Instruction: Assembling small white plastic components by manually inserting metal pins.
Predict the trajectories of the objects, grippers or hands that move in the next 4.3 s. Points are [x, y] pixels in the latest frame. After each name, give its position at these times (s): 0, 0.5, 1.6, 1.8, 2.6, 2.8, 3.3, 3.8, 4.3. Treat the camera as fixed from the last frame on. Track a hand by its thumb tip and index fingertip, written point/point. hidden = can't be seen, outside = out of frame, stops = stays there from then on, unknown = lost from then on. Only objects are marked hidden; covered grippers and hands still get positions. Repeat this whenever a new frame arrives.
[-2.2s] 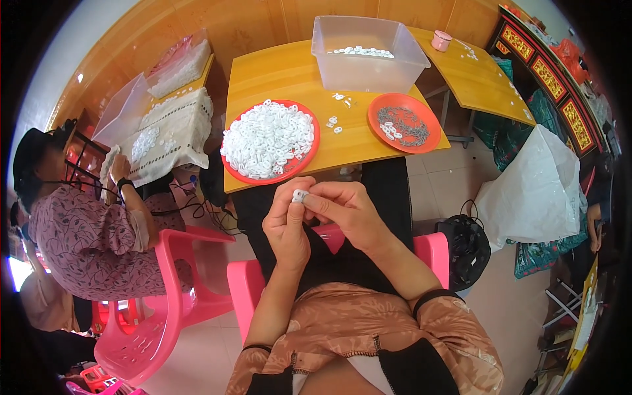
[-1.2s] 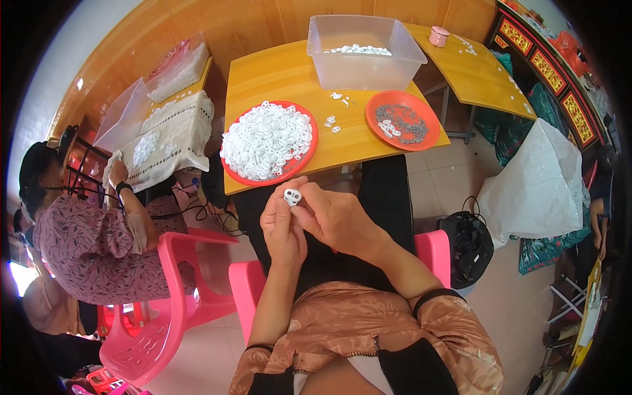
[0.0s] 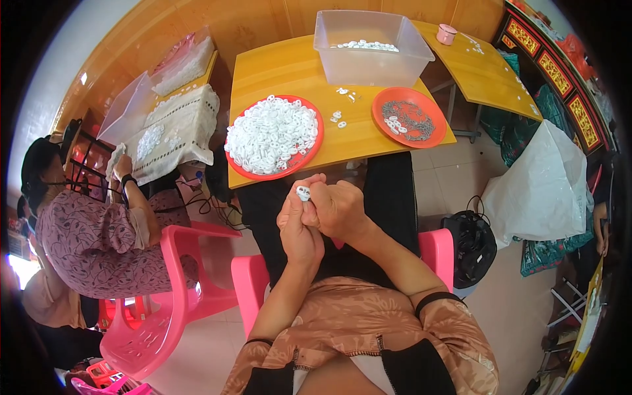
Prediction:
small white plastic piece: [334, 119] [334, 119] [334, 119] [334, 121] [331, 142] [331, 140] [307, 172] hidden hidden
left hand: [288, 193]/[311, 178] [285, 188]/[299, 171] [254, 177]/[256, 169] [254, 177]/[256, 168] [263, 176]/[265, 170] [267, 177]/[268, 169] [308, 178]/[308, 169] [254, 175]/[260, 170] [247, 176]/[254, 169]
right hand: [305, 201]/[316, 200] [306, 190]/[305, 191] [352, 58]/[356, 62] [341, 118]/[341, 117] [341, 143]/[343, 135] [335, 141]/[343, 137] [319, 172]/[317, 173] [308, 148]/[315, 140] [313, 139]/[319, 133]

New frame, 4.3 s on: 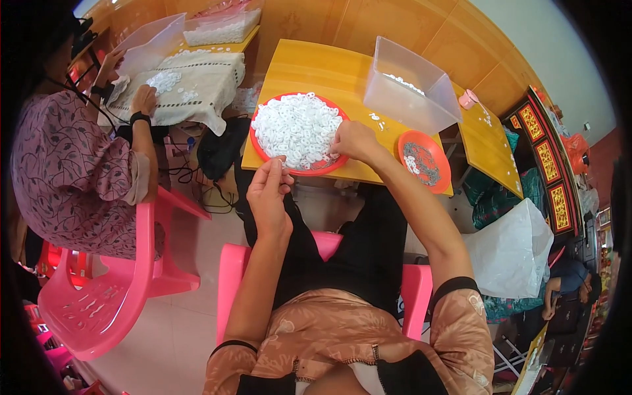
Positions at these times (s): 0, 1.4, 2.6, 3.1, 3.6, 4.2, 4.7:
small white plastic piece: hidden hidden [304, 174] [324, 179] [344, 190] [344, 190] [350, 193]
left hand: [275, 162]/[282, 158] [271, 164]/[278, 159] [296, 169]/[301, 165] [316, 178]/[319, 170] [329, 190]/[331, 179] [327, 189]/[329, 178] [333, 193]/[335, 182]
right hand: [335, 150]/[342, 146] [339, 148]/[340, 147] [329, 146]/[329, 150] [338, 178]/[335, 172] [351, 193]/[351, 179] [353, 194]/[353, 181] [354, 193]/[363, 188]

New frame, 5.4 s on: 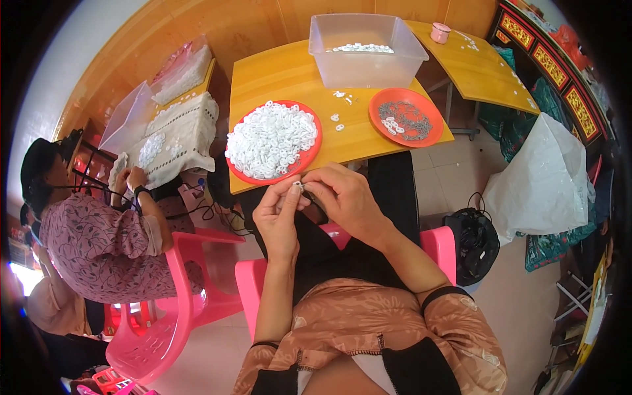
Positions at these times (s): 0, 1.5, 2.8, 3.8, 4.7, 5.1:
small white plastic piece: [298, 186] [297, 178] [301, 201] [302, 212] [297, 210] [309, 205]
small white plastic piece: hidden hidden [307, 186] [309, 208] [303, 210] [310, 201]
left hand: [297, 187]/[296, 176] [292, 180]/[295, 171] [294, 202]/[292, 193] [311, 213]/[306, 187] [302, 216]/[310, 194] [306, 204]/[313, 187]
right hand: [314, 187]/[313, 180] [305, 123]/[307, 121] [320, 188]/[311, 174] [322, 212]/[335, 196] [319, 206]/[321, 203] [321, 198]/[314, 216]

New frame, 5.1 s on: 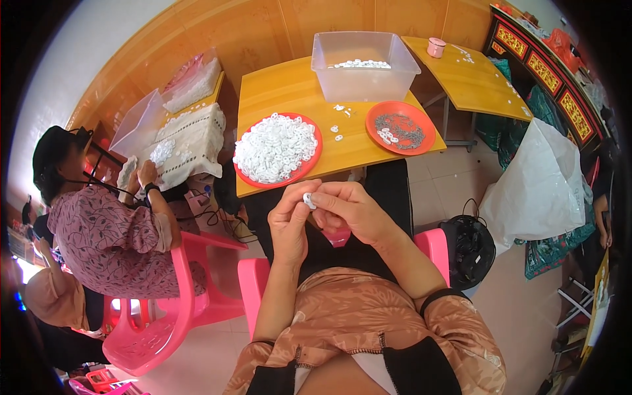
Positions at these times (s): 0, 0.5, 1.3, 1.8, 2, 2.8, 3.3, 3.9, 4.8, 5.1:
left hand: [305, 201]/[312, 187] [294, 201]/[308, 183] [295, 198]/[310, 184] [301, 204]/[306, 184] [300, 209]/[303, 190] [301, 196]/[297, 184] [300, 194]/[301, 187] [305, 197]/[305, 189] [293, 202]/[298, 183] [296, 204]/[299, 184]
right hand: [318, 195]/[312, 211] [306, 212]/[314, 198] [304, 210]/[312, 197] [311, 202]/[308, 214] [309, 204]/[303, 217] [314, 194]/[307, 199] [314, 191]/[314, 184] [319, 191]/[315, 194] [306, 208]/[306, 190] [306, 213]/[309, 194]

